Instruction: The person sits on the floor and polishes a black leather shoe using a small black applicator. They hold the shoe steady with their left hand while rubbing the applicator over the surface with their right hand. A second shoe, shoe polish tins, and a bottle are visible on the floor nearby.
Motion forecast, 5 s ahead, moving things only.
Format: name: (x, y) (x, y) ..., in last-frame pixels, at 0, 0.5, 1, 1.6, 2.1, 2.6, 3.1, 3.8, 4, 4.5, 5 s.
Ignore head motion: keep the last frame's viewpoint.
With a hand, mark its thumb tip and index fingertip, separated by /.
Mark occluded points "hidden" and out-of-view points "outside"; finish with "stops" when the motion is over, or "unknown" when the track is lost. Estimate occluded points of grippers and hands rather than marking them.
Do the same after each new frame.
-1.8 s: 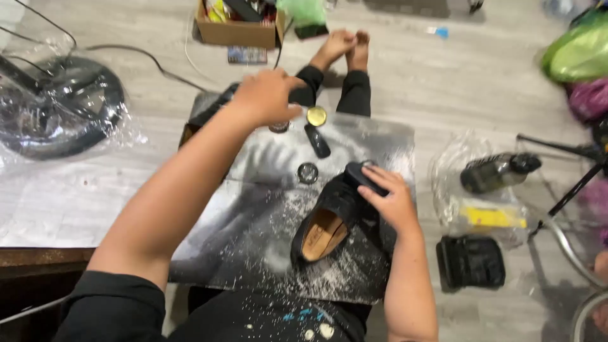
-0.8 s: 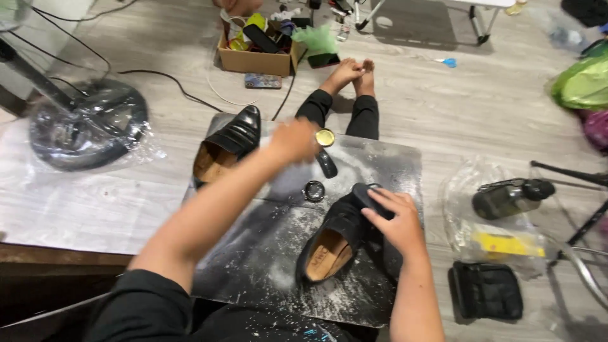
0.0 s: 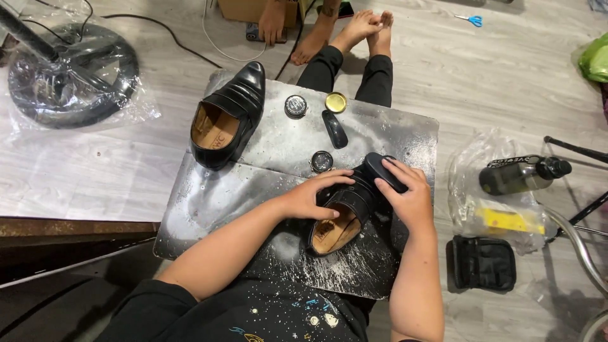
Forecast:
black oval polish applicator brush: (384, 171) (384, 172) (386, 173) (385, 172) (382, 176) (387, 173) (387, 178) (382, 176) (395, 165) (381, 185) (389, 176)
left hand: (336, 218)/(352, 182) (335, 217)/(351, 182) (336, 217)/(352, 181) (334, 216)/(350, 181) (337, 214)/(350, 174) (336, 211)/(349, 170) (331, 210)/(343, 164) (332, 210)/(342, 161) stops
right hand: (375, 181)/(384, 162) (376, 182)/(384, 163) (377, 183)/(385, 164) (376, 182)/(384, 163) (374, 189)/(381, 168) (378, 186)/(386, 165) (368, 190)/(375, 173) (372, 190)/(379, 170) (382, 175)/(394, 157) (368, 195)/(374, 177) (376, 183)/(382, 169)

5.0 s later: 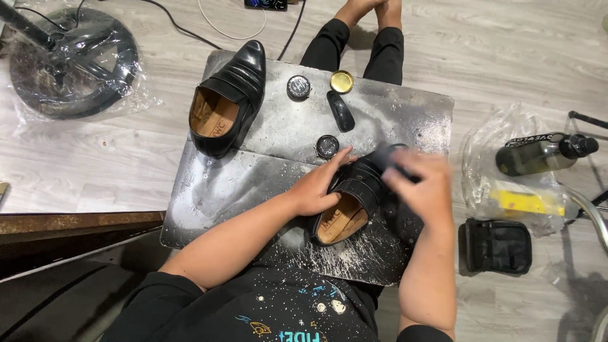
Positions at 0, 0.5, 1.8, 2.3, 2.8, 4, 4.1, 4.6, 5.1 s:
black oval polish applicator brush: (395, 163) (403, 150) (394, 158) (378, 170) (392, 158) (356, 174) (360, 177) (366, 176) (383, 173)
open tin of black shoe polish: (327, 146) (327, 146) (327, 146) (327, 146) (327, 146) (332, 167) (334, 168) (337, 165) (332, 153)
left hand: (336, 198)/(350, 147) (334, 197)/(346, 145) (329, 194)/(343, 139) (326, 192)/(349, 152) (325, 163)/(319, 120) (341, 187)/(341, 152) (341, 188)/(341, 153) (341, 182)/(345, 150) (338, 173)/(333, 129)
right hand: (382, 171)/(388, 156) (390, 160)/(400, 142) (385, 174)/(394, 151) (372, 186)/(375, 164) (382, 170)/(390, 148) (350, 187)/(353, 169) (358, 189)/(360, 172) (356, 189)/(359, 169) (392, 178)/(386, 156)

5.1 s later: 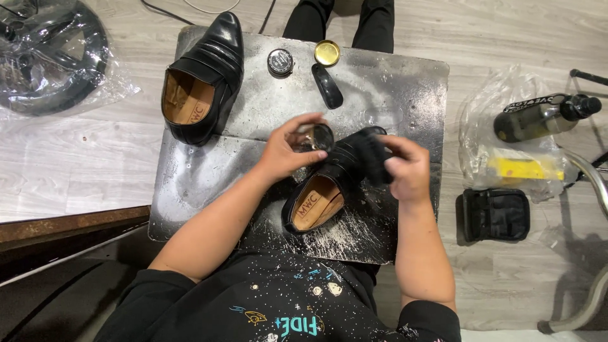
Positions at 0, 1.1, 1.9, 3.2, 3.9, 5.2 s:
black oval polish applicator brush: (373, 157) (368, 155) (374, 143) (366, 157) (360, 151) (373, 133)
open tin of black shoe polish: (319, 139) (306, 126) stops
left hand: (326, 159)/(320, 113) (333, 182)/(342, 141) (319, 180)/(336, 132) (320, 182)/(339, 136) (319, 180)/(339, 136) (327, 179)/(344, 140)
right hand: (383, 161)/(375, 139) (358, 173)/(357, 151) (360, 155)/(365, 136) (353, 174)/(354, 152) (350, 165)/(351, 145) (364, 139)/(370, 120)

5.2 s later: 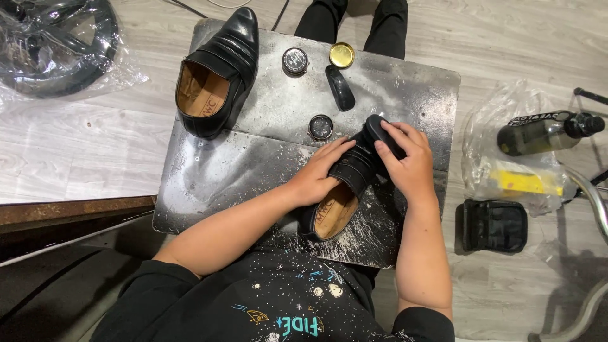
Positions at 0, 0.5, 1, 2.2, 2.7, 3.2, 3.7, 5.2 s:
black oval polish applicator brush: (385, 136) (375, 154) (374, 145) (382, 143) (391, 126) (392, 130) (387, 128) (376, 140)
left hand: (336, 180)/(355, 141) (340, 179)/(349, 131) (340, 182)/(346, 130) (340, 171)/(338, 120) (336, 173)/(345, 128) (335, 176)/(347, 133) (334, 176)/(343, 127) (334, 175)/(348, 130)
right hand: (375, 141)/(382, 122) (366, 171)/(372, 142) (367, 158)/(370, 138) (371, 157)/(376, 135) (379, 138)/(392, 117) (380, 143)/(392, 121) (376, 140)/(387, 118) (365, 148)/(368, 135)

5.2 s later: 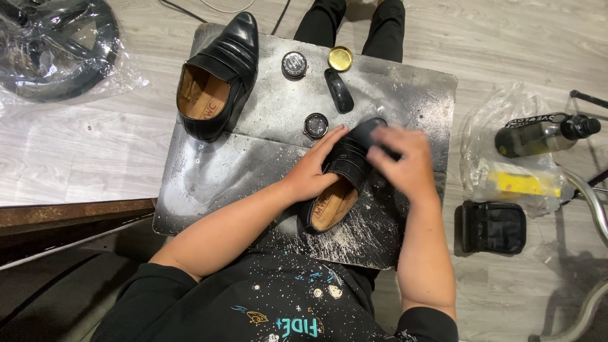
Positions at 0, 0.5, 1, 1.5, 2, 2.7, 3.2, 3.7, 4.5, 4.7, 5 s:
black oval polish applicator brush: (376, 141) (365, 152) (369, 150) (375, 138) (385, 132) (379, 143) (389, 130) (386, 137) (385, 138) (382, 142) (392, 131)
right hand: (366, 148)/(369, 135) (358, 171)/(360, 146) (365, 166)/(366, 145) (367, 151)/(375, 129) (374, 144)/(386, 123) (369, 159)/(379, 134) (377, 144)/(393, 120) (375, 150)/(386, 127) (375, 151)/(385, 125) (376, 153)/(381, 132) (382, 144)/(395, 122)

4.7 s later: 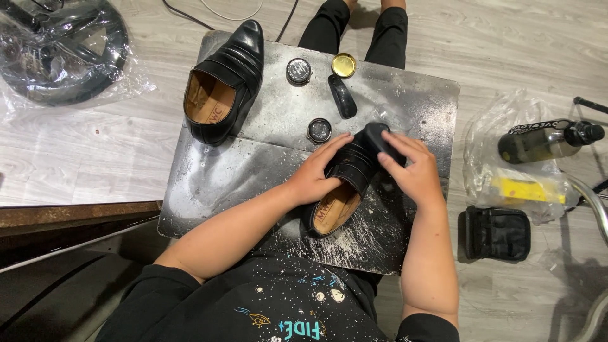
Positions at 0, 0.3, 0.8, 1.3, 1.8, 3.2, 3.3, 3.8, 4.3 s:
black oval polish applicator brush: (385, 144) (395, 134) (387, 140) (379, 158) (390, 146) (375, 157) (387, 141) (379, 146) (374, 151)
right hand: (379, 156)/(383, 134) (384, 147)/(398, 125) (378, 153)/(387, 131) (375, 176)/(378, 150) (379, 162)/(388, 141) (373, 174)/(376, 152) (380, 154)/(389, 135) (372, 160)/(379, 142) (374, 163)/(377, 147)

